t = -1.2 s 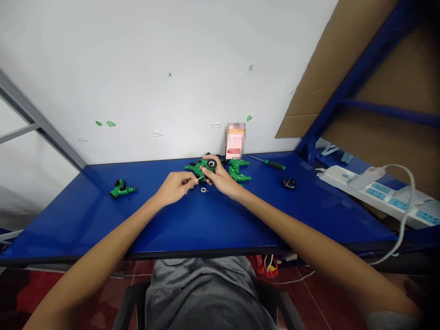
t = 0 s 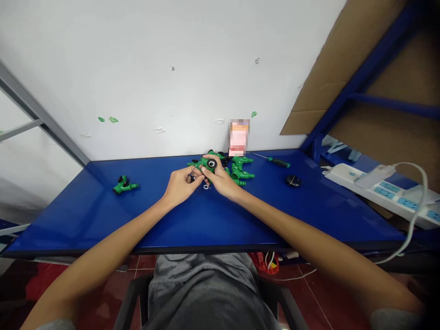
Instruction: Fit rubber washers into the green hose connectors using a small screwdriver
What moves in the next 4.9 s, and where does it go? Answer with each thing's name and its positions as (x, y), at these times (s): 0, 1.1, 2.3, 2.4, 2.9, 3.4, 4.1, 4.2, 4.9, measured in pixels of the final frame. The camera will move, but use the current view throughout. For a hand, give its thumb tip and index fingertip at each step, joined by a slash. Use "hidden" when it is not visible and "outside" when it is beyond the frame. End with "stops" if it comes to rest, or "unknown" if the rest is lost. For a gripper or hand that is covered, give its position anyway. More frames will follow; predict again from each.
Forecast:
small thin screwdriver: (194, 172) (191, 173) (202, 173) (202, 173) (201, 176) (202, 178) stops
black threaded adapter ring: (212, 164) (208, 167) (218, 158) (218, 158) (214, 161) (213, 163) stops
left hand: (202, 177)/(201, 179) (200, 178)/(195, 182) (199, 176)/(200, 177) (198, 177)/(200, 177) (200, 176)/(199, 182) (201, 178)/(200, 183) (202, 181)/(199, 183) (201, 179)/(197, 185) (201, 178)/(197, 187)

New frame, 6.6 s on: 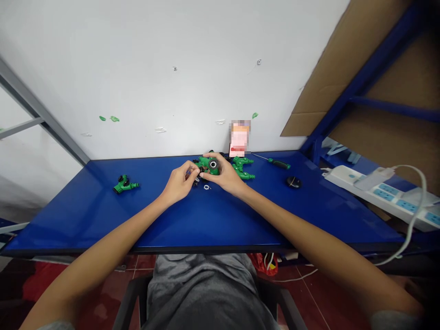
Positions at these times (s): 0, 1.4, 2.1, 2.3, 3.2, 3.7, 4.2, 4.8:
black threaded adapter ring: (213, 165) (212, 170) (223, 157) hidden hidden (222, 171) (227, 177) (222, 175)
right hand: (199, 176)/(203, 158) (199, 177)/(204, 160) (208, 165)/(215, 164) (204, 167)/(207, 169) (208, 166)/(206, 163) (204, 171)/(200, 164) (207, 176)/(201, 167) (204, 173)/(201, 167)

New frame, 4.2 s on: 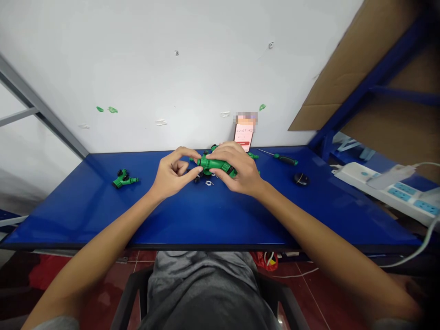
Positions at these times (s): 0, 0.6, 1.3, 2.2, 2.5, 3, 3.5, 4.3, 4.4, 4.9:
green Y-shaped hose connector: (215, 165) (213, 165) (212, 163) (200, 156) (199, 154) (196, 160) (199, 161) (202, 166) (202, 165) (214, 162)
black threaded adapter ring: (232, 172) (226, 170) (225, 164) (204, 145) (190, 147) (181, 160) (187, 161) (201, 165) (197, 160) (200, 163)
left hand: (200, 168)/(198, 161) (197, 165)/(198, 165) (192, 167)/(191, 163) (191, 153)/(189, 162) (195, 160)/(195, 161) (198, 165)/(198, 156) (195, 164)/(197, 158) (202, 170)/(198, 167) stops
right hand: (209, 171)/(204, 161) (207, 168)/(204, 162) (207, 164)/(205, 164) (203, 172)/(205, 153) (208, 159)/(209, 153) (207, 166)/(212, 158) (210, 155)/(216, 159) (205, 172)/(201, 161) (203, 171)/(199, 163) (206, 160)/(208, 163)

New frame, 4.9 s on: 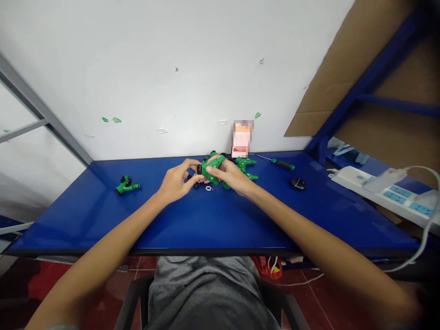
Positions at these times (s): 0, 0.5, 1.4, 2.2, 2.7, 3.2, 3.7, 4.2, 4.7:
green Y-shaped hose connector: (212, 168) (208, 167) (213, 165) (215, 163) (215, 166) (215, 167) (222, 157) (215, 186) (230, 227)
black threaded adapter ring: (199, 170) (195, 173) (198, 169) (237, 221) (215, 193) (196, 169) (200, 182) (203, 194) (204, 193)
left hand: (203, 176)/(199, 167) (198, 176)/(193, 181) (200, 170)/(197, 175) (226, 224)/(232, 208) (214, 190)/(213, 191) (203, 172)/(195, 165) (199, 167)/(197, 164) (205, 200)/(205, 192) (223, 232)/(232, 216)
right hand: (204, 167)/(207, 169) (198, 176)/(202, 176) (201, 173)/(205, 167) (206, 165)/(211, 161) (208, 171)/(209, 164) (223, 173)/(212, 166) (222, 163)/(224, 152) (219, 175)/(212, 162) (218, 160)/(221, 166)

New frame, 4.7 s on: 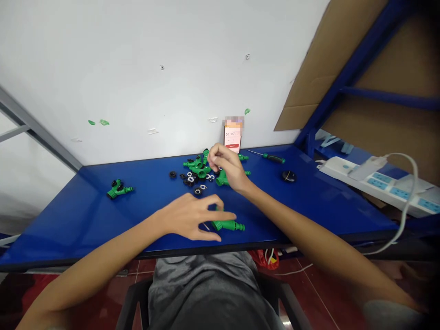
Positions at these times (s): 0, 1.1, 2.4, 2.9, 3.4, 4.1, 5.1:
green Y-shaped hose connector: (224, 224) (210, 169) (211, 172) (211, 173) (214, 169) (204, 162) (206, 164)
small thin screwdriver: (206, 226) (183, 181) (200, 173) (201, 175) (200, 173) (194, 164) (196, 168)
white rubber washer: hidden (209, 168) (209, 171) (210, 171) (212, 169) (202, 160) (204, 162)
left hand: (217, 230)/(225, 213) (188, 168)/(189, 176) (195, 176)/(202, 179) (200, 177)/(199, 187) (195, 176)/(196, 185) (190, 169)/(195, 176) (191, 172)/(197, 180)
right hand: (208, 159)/(212, 164) (207, 175)/(209, 170) (206, 177)/(210, 172) (206, 178)/(209, 174) (209, 174)/(212, 170) (201, 168)/(200, 157) (203, 167)/(199, 158)

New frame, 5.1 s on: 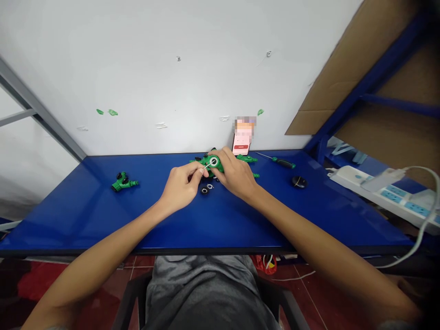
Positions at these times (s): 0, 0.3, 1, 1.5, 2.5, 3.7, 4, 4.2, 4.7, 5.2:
small thin screwdriver: (207, 166) (207, 166) (206, 166) (206, 168) (191, 164) (193, 172) (200, 165) (205, 166) (206, 169) (205, 172)
black threaded adapter ring: (204, 191) (204, 191) (204, 191) (204, 191) (204, 191) (205, 170) (212, 166) (215, 161) (214, 165) (211, 167)
left hand: (202, 170)/(206, 179) (202, 170)/(204, 179) (201, 170)/(204, 180) (203, 171)/(203, 181) (187, 167)/(196, 163) (208, 174)/(207, 164) (204, 171)/(209, 163) (201, 170)/(212, 165) (199, 174)/(206, 175) (200, 176)/(201, 179)
right hand: (212, 166)/(209, 157) (210, 167)/(207, 159) (212, 166)/(208, 157) (211, 166)/(207, 159) (212, 163)/(214, 163) (210, 168)/(202, 177) (214, 165)/(205, 164) (217, 161)/(209, 159) (213, 158)/(209, 169) (212, 161)/(206, 171)

